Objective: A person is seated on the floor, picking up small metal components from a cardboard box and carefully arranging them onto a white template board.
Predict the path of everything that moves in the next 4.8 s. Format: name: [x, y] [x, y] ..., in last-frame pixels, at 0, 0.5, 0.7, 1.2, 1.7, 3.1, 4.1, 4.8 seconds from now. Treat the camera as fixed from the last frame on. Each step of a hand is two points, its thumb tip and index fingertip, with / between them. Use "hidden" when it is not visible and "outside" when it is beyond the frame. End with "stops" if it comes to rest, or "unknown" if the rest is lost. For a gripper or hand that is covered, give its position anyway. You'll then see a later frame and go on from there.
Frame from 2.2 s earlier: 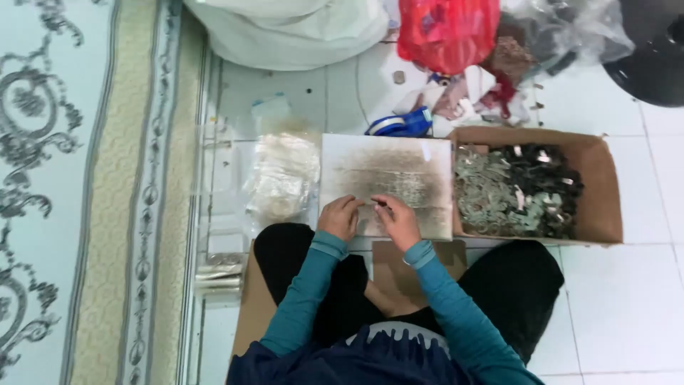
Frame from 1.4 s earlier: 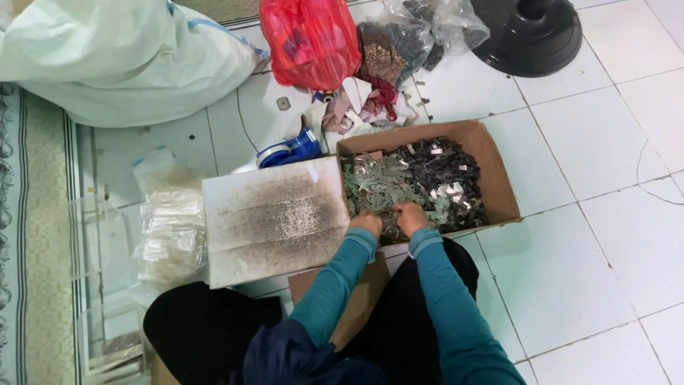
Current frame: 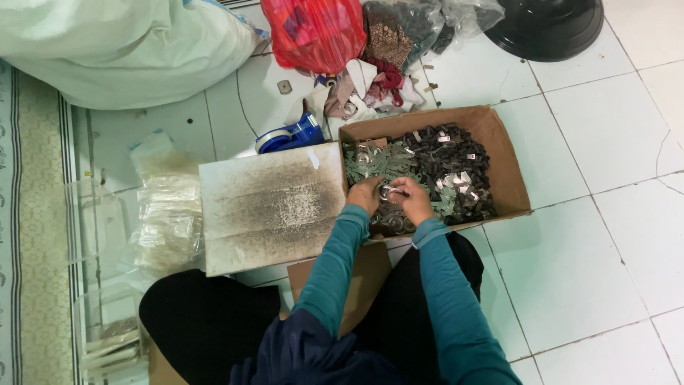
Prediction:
silver metal ring: [386, 191] [382, 192] [362, 191] [286, 193] [282, 197] stops
silver metal ring: hidden hidden hidden hidden hidden [340, 204] [284, 210] [284, 210]
left hand: [376, 188]/[382, 175] [378, 190]/[383, 181] [362, 190]/[362, 180] [286, 195]/[282, 189] [326, 186]/[329, 178] [339, 205]/[336, 197] [332, 199]/[332, 193] [374, 204]/[373, 209]
right hand: [388, 194]/[390, 184] [389, 191]/[388, 183] [372, 188]/[371, 178] [289, 190]/[287, 182] [349, 171]/[349, 163] [342, 203]/[346, 195] [348, 190]/[349, 185] [387, 216]/[378, 196]

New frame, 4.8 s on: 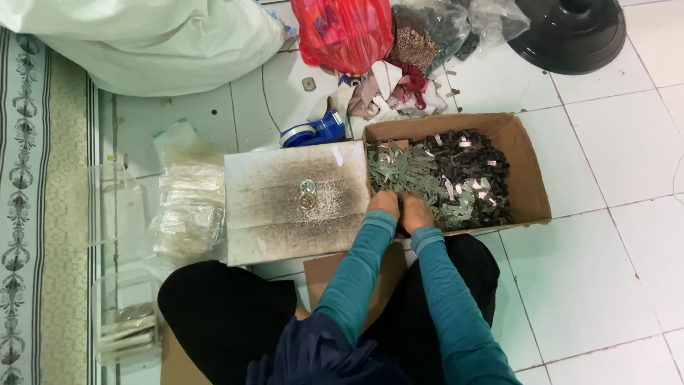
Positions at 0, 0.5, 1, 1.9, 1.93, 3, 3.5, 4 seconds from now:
silver metal ring: hidden [401, 194] [309, 210] stops
silver metal ring: hidden hidden hidden hidden hidden [374, 198] [309, 217] [309, 219]
left hand: [391, 201]/[390, 206] [395, 194]/[395, 184] [306, 216]/[303, 210] [392, 200]/[391, 198] [392, 200]/[390, 198] [370, 192]/[370, 187] [308, 224]/[304, 211] [311, 223]/[305, 209]
right hand: [405, 213]/[398, 193] [404, 192]/[409, 190] [313, 211]/[315, 203] [407, 191]/[404, 184] [406, 192]/[403, 183] [380, 201]/[383, 197] [313, 225]/[310, 209] [316, 222]/[312, 206]

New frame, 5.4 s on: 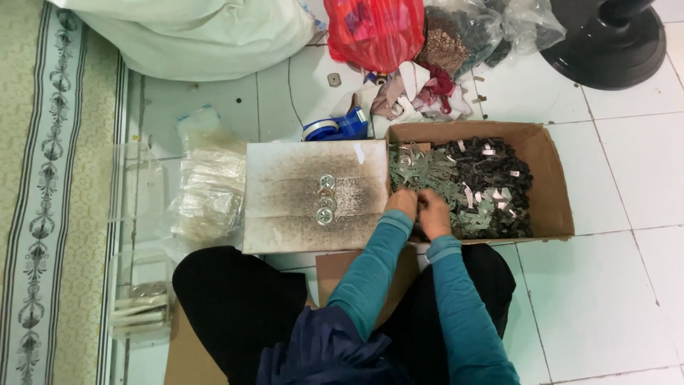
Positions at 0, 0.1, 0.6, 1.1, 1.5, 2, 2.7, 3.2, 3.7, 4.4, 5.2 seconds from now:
silver metal ring: hidden [415, 192] [329, 169] [326, 172] stops
silver metal ring: hidden hidden hidden hidden hidden hidden [384, 184] [339, 174] stops
left hand: [409, 200]/[408, 204] [415, 193]/[416, 188] [327, 170]/[328, 166] [321, 170]/[316, 160] [392, 175]/[399, 168] [401, 207]/[401, 210] [380, 182]/[379, 178] [328, 175]/[327, 171] [367, 174]/[367, 168] [400, 203]/[399, 205] [407, 193]/[404, 177]
right hand: [419, 202]/[416, 196] [420, 192]/[420, 188] [332, 172]/[334, 163] [327, 171]/[331, 162] [406, 167]/[405, 161] [420, 209]/[413, 193] [387, 185]/[392, 178] [342, 172]/[343, 166] [393, 167]/[394, 161] [414, 202]/[411, 189] [419, 190]/[419, 190]

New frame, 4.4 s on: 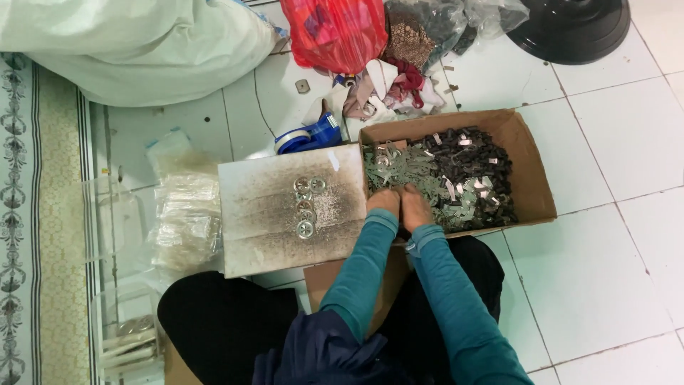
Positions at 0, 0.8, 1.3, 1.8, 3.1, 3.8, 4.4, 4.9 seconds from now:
silver metal ring: hidden [394, 195] [324, 201] [314, 200] stops
silver metal ring: hidden hidden hidden hidden [395, 198] [345, 206] [321, 210] [315, 212]
left hand: [386, 205]/[385, 206] [389, 196]/[385, 179] [316, 205]/[312, 198] [316, 210]/[312, 206] [387, 195]/[385, 185] [338, 208]/[335, 206] [318, 218]/[317, 214] [392, 218]/[392, 218]
right hand: [398, 203]/[394, 190] [401, 191]/[401, 191] [333, 196]/[333, 193] [328, 191]/[329, 188] [399, 198]/[399, 195] [348, 202]/[352, 198] [332, 201]/[336, 193] [397, 207]/[401, 197]

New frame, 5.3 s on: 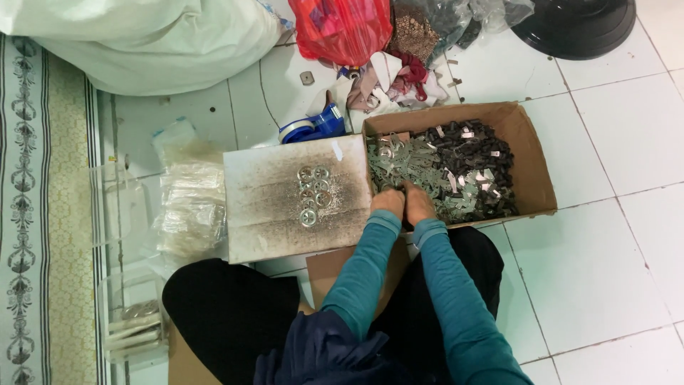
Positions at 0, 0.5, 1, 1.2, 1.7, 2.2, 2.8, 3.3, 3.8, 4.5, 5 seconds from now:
silver metal ring: hidden [386, 182] [322, 207] [325, 209] stops
silver metal ring: hidden hidden hidden hidden hidden [403, 192] [326, 214] [304, 217] stops
small clear plastic bag: hidden hidden hidden hidden hidden hidden hidden hidden [180, 220] [174, 222] [215, 252]
left hand: [393, 203]/[393, 206] [367, 205]/[378, 192] [316, 225]/[319, 214] [324, 219]/[329, 211] [391, 199]/[389, 197] [388, 191]/[390, 196] [324, 219]/[323, 210] [282, 228]/[286, 218] [168, 233]/[157, 229] [144, 223]/[147, 223] [172, 246]/[178, 244]
right hand: [406, 199]/[403, 185] [393, 181]/[394, 176] [323, 211]/[321, 198] [339, 201]/[339, 191] [400, 192]/[396, 180] [402, 193]/[400, 189] [336, 212]/[337, 205] [311, 208]/[313, 204] [200, 229]/[189, 221] [196, 220]/[186, 216] [268, 176]/[245, 178]

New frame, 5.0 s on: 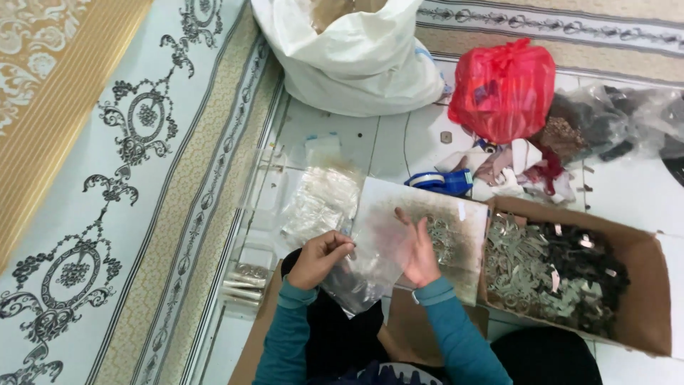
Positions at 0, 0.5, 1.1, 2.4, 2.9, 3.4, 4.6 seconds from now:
silver metal ring: [444, 225] [444, 225] [444, 225] [442, 227] [458, 238] hidden hidden
small clear plastic bag: [369, 260] [390, 247] [396, 253] [409, 234] [424, 237] [427, 237] [436, 240]
left hand: [355, 246]/[356, 245] [343, 224]/[342, 217] [391, 253]/[393, 228] [409, 219]/[417, 224] [419, 216]/[428, 211] [405, 226]/[426, 206] [417, 224]/[427, 208]
right hand: [428, 218]/[400, 209] [418, 246]/[433, 216] [409, 257]/[422, 235] [441, 227]/[444, 222] [437, 229]/[442, 217] [454, 246]/[445, 231] [466, 233]/[473, 220]

